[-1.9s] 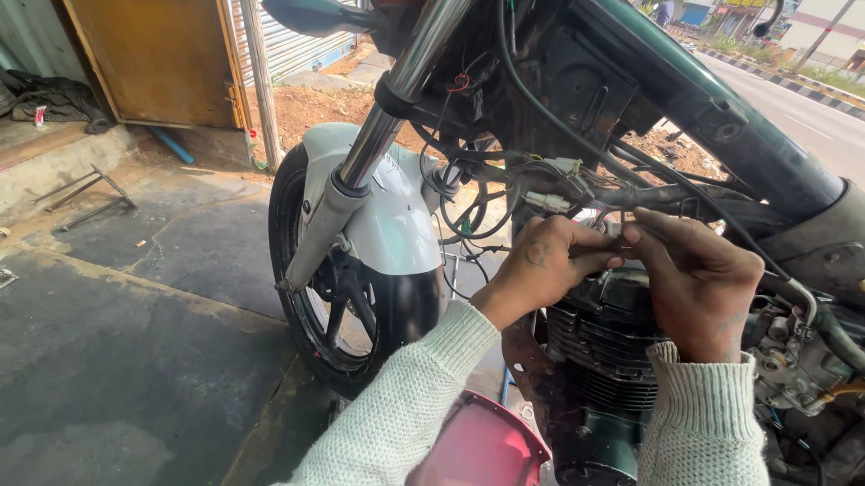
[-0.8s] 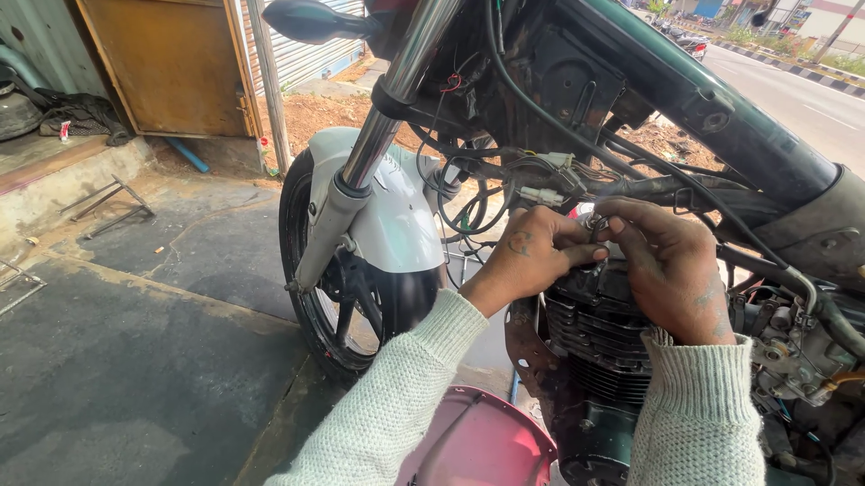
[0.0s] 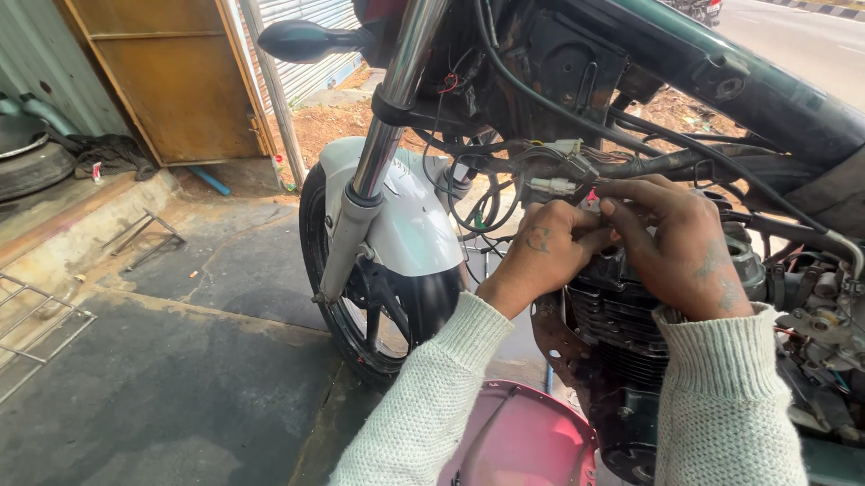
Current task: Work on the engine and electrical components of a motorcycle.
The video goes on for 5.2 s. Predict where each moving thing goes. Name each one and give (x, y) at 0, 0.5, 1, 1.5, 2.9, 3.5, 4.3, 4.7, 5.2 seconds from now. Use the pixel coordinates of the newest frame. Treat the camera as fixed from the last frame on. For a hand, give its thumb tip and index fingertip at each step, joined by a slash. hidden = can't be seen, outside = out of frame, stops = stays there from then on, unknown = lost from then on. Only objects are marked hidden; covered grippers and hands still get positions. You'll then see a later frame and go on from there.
black L-shaped Allen key: hidden hidden hidden hidden hidden hidden (672, 211) (629, 224) (611, 217)
left hand: (617, 233)/(610, 229) (614, 231)/(604, 226) (613, 232)/(604, 230) (615, 238)/(606, 231) (612, 233)/(599, 232) (620, 237)/(606, 235) (620, 286)/(606, 245) (617, 291)/(598, 250) (606, 276)/(601, 243)
right hand: (609, 206)/(605, 187) (608, 222)/(605, 185) (604, 220)/(604, 189) (612, 199)/(613, 184) (601, 211)/(605, 195) (611, 211)/(611, 197) (732, 173)/(727, 161) (649, 200)/(655, 183) (625, 218)/(630, 199)

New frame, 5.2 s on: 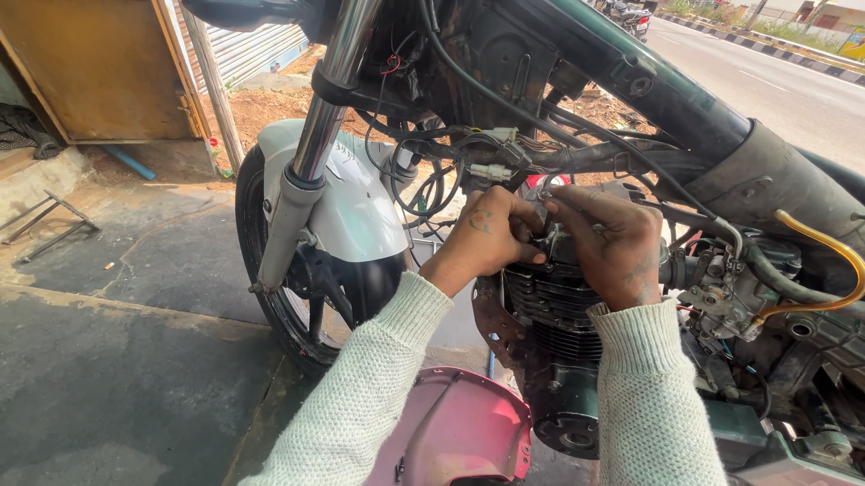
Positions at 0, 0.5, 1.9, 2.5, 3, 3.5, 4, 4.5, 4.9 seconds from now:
left hand: (542, 261)/(538, 231) (548, 229)/(549, 218) (543, 220)/(538, 217) (542, 227)/(540, 222) (542, 226)/(532, 215) (544, 227)/(543, 226) stops
right hand: (556, 205)/(560, 188) (548, 206)/(551, 189) (539, 206)/(541, 170) (536, 197)/(538, 178) (539, 193)/(538, 181) (541, 198)/(542, 182) (537, 197)/(538, 181) (537, 203)/(534, 173) (536, 205)/(536, 179)

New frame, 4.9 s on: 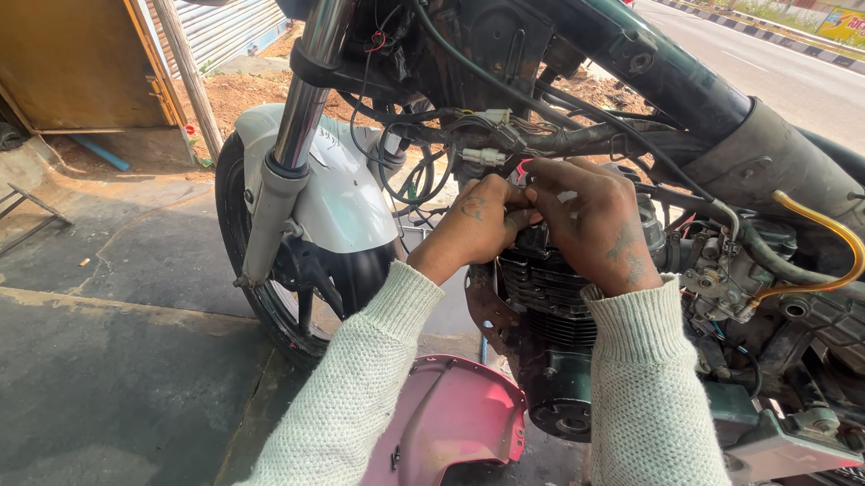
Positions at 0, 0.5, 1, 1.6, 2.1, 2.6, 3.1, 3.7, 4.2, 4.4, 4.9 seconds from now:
black L-shaped Allen key: hidden hidden (547, 206) (600, 183) (554, 201) (548, 204) (545, 204) (542, 203) hidden hidden hidden
left hand: (538, 216)/(533, 210) (535, 220)/(533, 214) (544, 253)/(530, 221) (548, 254)/(536, 220) (546, 252)/(529, 215) (548, 252)/(527, 216) (548, 251)/(524, 205) (545, 251)/(531, 216) (544, 216)/(543, 208) stops
right hand: (531, 191)/(531, 164) (531, 190)/(525, 173) (564, 193)/(562, 176) (632, 152)/(641, 135) (578, 179)/(577, 157) (565, 188)/(559, 168) (558, 191)/(550, 175) (550, 195)/(542, 178) (547, 197)/(542, 174) (540, 196)/(541, 175) (538, 192)/(537, 164)

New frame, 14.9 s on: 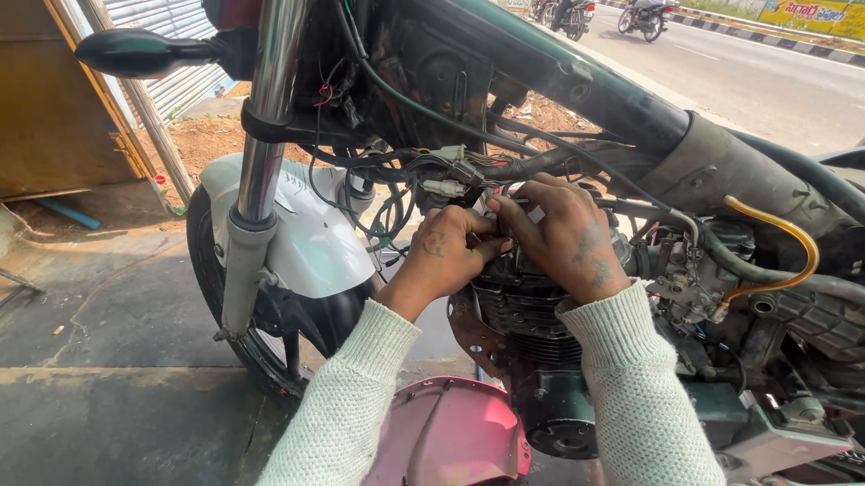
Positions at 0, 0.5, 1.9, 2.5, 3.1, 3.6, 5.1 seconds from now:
left hand: (508, 247)/(501, 239) (508, 246)/(501, 236) (507, 235)/(505, 193) (491, 232)/(507, 203) (572, 274)/(576, 267) (374, 299)/(373, 297) (486, 201)/(496, 175)
right hand: (495, 205)/(515, 205) (490, 199)/(515, 214) (495, 210)/(517, 220) (496, 216)/(510, 216) (594, 406)/(597, 398) outside outside

